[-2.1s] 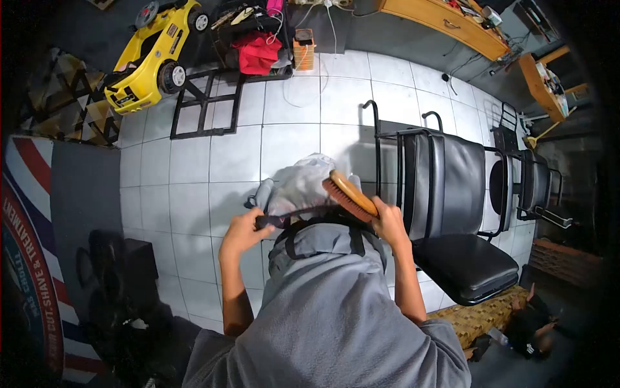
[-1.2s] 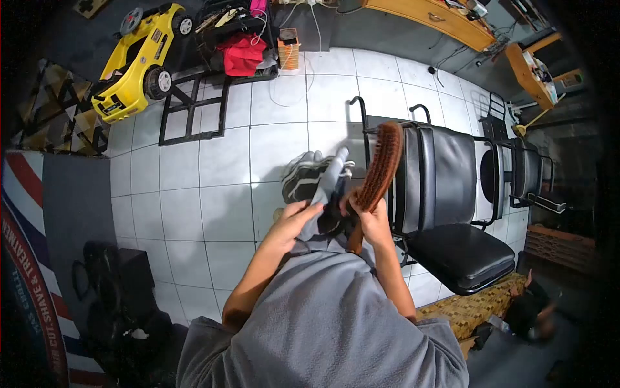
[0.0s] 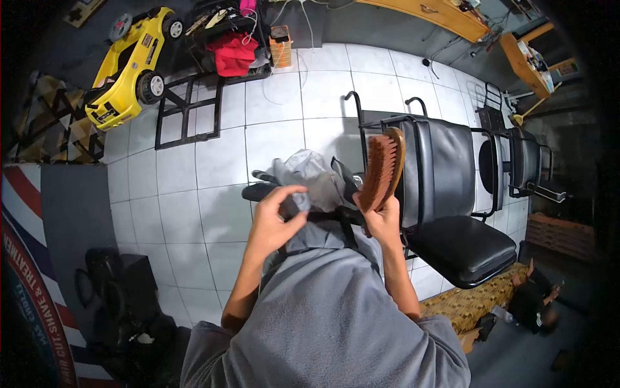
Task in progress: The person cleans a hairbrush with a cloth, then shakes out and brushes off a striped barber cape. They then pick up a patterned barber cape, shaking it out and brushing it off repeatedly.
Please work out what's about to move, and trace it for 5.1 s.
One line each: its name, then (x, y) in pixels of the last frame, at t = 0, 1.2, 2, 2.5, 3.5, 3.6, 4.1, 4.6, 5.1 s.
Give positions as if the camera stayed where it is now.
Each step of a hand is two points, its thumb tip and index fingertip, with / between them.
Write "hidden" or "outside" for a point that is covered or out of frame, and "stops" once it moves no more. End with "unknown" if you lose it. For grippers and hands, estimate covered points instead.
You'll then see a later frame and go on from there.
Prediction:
wooden bristle brush: (382, 177) (355, 163) (348, 169) (446, 150) (505, 139) (503, 133) (543, 158) (535, 172) (547, 197)
black and red patterned barber cape: (310, 184) (315, 177) (315, 174) (360, 173) (354, 135) (354, 143) (365, 161) (373, 159) (404, 179)
left hand: (302, 212)/(303, 192) (313, 188)/(311, 183) (323, 184)/(325, 172) (335, 185)/(336, 171) (260, 86)/(275, 79) (287, 123)/(289, 109) (247, 134)/(252, 122) (259, 63)/(252, 57) (352, 182)/(347, 168)
right hand: (358, 200)/(360, 195) (332, 193)/(334, 193) (342, 191)/(341, 179) (400, 160)/(410, 156) (467, 119)/(467, 110) (464, 124)/(465, 114) (508, 138)/(515, 130) (500, 157)/(505, 148) (513, 181)/(511, 166)

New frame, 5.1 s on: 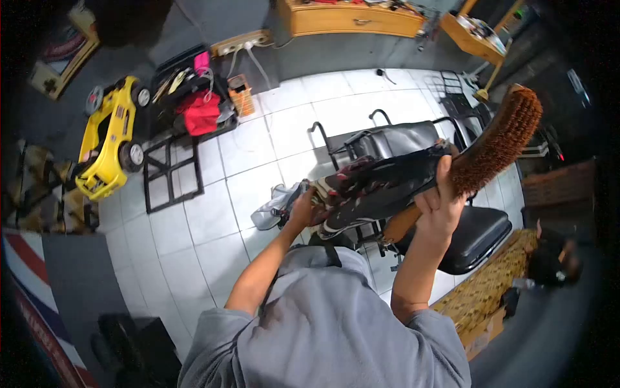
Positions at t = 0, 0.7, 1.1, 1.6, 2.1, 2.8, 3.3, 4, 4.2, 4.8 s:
wooden bristle brush: (486, 155) (474, 179) (472, 202) (457, 194) (466, 199) (370, 208) (333, 271) (373, 308) (373, 316) (383, 317)
black and red patterned barber cape: (358, 192) (350, 201) (348, 204) (338, 206) (334, 159) (297, 227) (293, 258) (342, 313) (339, 317) (330, 352)
left hand: (323, 208)/(316, 196) (244, 181)/(247, 177) (258, 207)/(257, 199) (231, 185)/(236, 180) (240, 176)/(239, 168) (270, 196)/(266, 179) (313, 274)/(312, 266) (326, 330)/(322, 324) (308, 327)/(309, 321) (313, 347)/(316, 346)
right hand: (438, 157)/(438, 143) (450, 180)/(450, 197) (453, 200)/(449, 209) (441, 195)/(440, 199) (446, 193)/(447, 193) (362, 235)/(361, 225) (338, 294)/(337, 281) (388, 319)/(384, 308) (383, 330)/(381, 320) (371, 330)/(378, 316)

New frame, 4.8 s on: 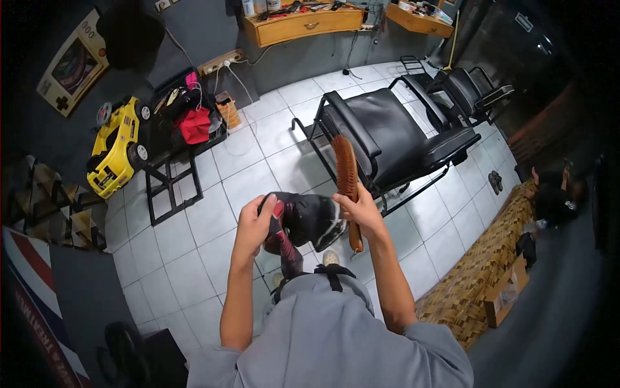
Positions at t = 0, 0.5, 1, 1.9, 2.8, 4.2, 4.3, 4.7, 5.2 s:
wooden bristle brush: (347, 180) (296, 220) (321, 188) (278, 192) (229, 206) (264, 167) (257, 115) (296, 198) (251, 98)
black and red patterned barber cape: (300, 223) (284, 227) (286, 241) (249, 238) (202, 250) (203, 152) (210, 137) (209, 112) (211, 124)
left hand: (275, 198)/(281, 206) (261, 187)/(273, 185) (265, 204)/(276, 207) (224, 203)/(237, 201) (183, 226)/(190, 204) (171, 133)/(173, 122) (179, 120)/(179, 110) (165, 97)/(165, 90) (179, 99)/(179, 98)
right hand: (338, 195)/(344, 185) (306, 235)/(303, 218) (334, 206)/(321, 216) (293, 227)/(287, 244) (248, 243)/(244, 258) (283, 180)/(289, 193) (271, 139)/(271, 157) (298, 204)/(304, 206) (259, 128)/(256, 144)

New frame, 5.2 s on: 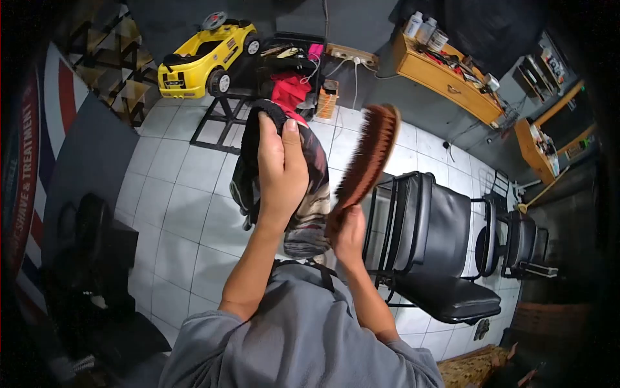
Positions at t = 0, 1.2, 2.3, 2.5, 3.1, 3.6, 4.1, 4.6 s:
wooden bristle brush: (365, 165) (311, 259) (408, 189) (413, 190) (334, 181) (334, 217) (346, 207) (364, 191)
black and red patterned barber cape: (305, 184) (272, 180) (293, 200) (293, 203) (292, 217) (291, 206) (284, 188) (297, 224)
left hand: (290, 122)/(290, 112) (264, 123)/(275, 113) (230, 164)/(232, 153) (226, 167)/(231, 156) (334, 153)/(334, 165) (305, 175)/(314, 130) (294, 153)/(303, 138) (317, 209)/(319, 203)
right hand: (348, 207)/(333, 216) (310, 255)/(315, 257) (378, 210)/(378, 207) (383, 209)/(384, 207) (321, 217)/(311, 220) (336, 237)/(333, 249) (308, 249)/(311, 248) (355, 220)/(335, 227)

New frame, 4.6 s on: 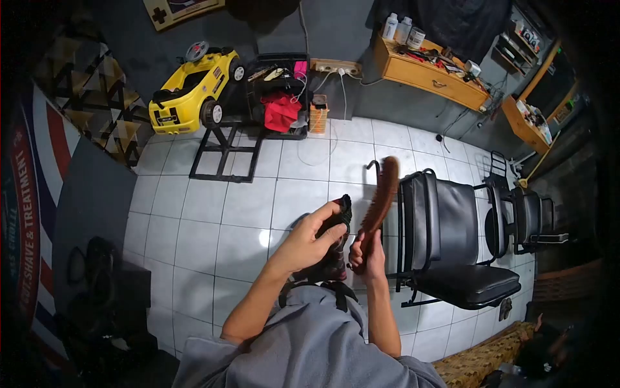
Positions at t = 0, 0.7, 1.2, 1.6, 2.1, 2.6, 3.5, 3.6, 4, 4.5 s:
wooden bristle brush: (380, 204) (371, 218) (380, 206) (388, 193) (362, 204) (335, 215) (315, 234) (320, 258) (374, 187) (330, 260)
black and red patterned barber cape: (329, 247) (337, 230) (322, 231) (329, 223) (317, 226) (308, 216) (297, 206) (290, 209) (308, 212) (279, 213)
left hand: (346, 231)/(347, 224) (357, 233)/(354, 205) (335, 215)/(329, 170) (336, 223)/(327, 176) (314, 204)/(295, 158) (315, 190)/(291, 153) (294, 175)/(254, 147) (282, 171)/(242, 145) (305, 186)/(253, 156) (269, 185)/(224, 163)
right hand: (376, 232)/(358, 242) (374, 244)/(360, 258) (342, 267)/(347, 274) (379, 225)/(362, 237) (343, 273)/(348, 277) (339, 250)/(326, 250) (326, 255)/(325, 260) (329, 267)/(332, 267) (364, 229)/(354, 237) (334, 265)/(337, 270)

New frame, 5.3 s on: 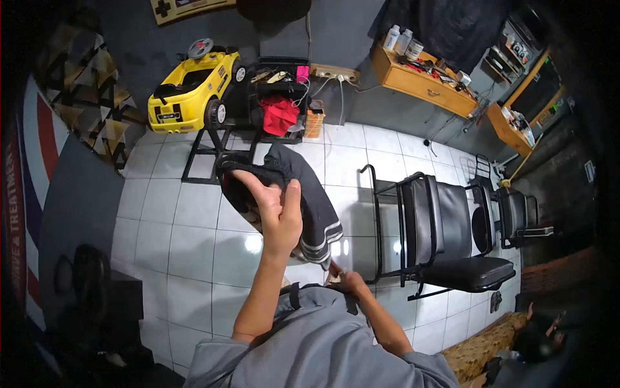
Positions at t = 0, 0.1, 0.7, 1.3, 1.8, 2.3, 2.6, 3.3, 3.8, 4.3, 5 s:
wooden bristle brush: (334, 269) (339, 247) (310, 268) (324, 241) (406, 199) (404, 206) (402, 210) (363, 246) (356, 242) (409, 194) (382, 195)
black and red patterned barber cape: (302, 206) (301, 206) (267, 181) (323, 198) (364, 217) (390, 219) (389, 219) (395, 212) (399, 221) (409, 231) (409, 214)
left hand: (296, 184)/(245, 166) (293, 187)/(248, 171) (278, 176)/(235, 166) (318, 183)/(313, 152) (360, 169)/(360, 171) (396, 181)/(394, 161) (384, 186)/(379, 164) (388, 179)/(381, 152) (409, 200)/(409, 179) (404, 203)/(405, 201) (384, 206)/(401, 193)
right hand: (337, 270)/(341, 273) (345, 258)/(346, 265) (318, 282)/(321, 283) (328, 248)/(329, 251) (405, 230)/(394, 242) (348, 269)/(352, 273) (406, 232)/(397, 244) (365, 260)/(365, 266) (358, 246)/(356, 243) (412, 225)/(401, 235) (396, 223)/(390, 234)

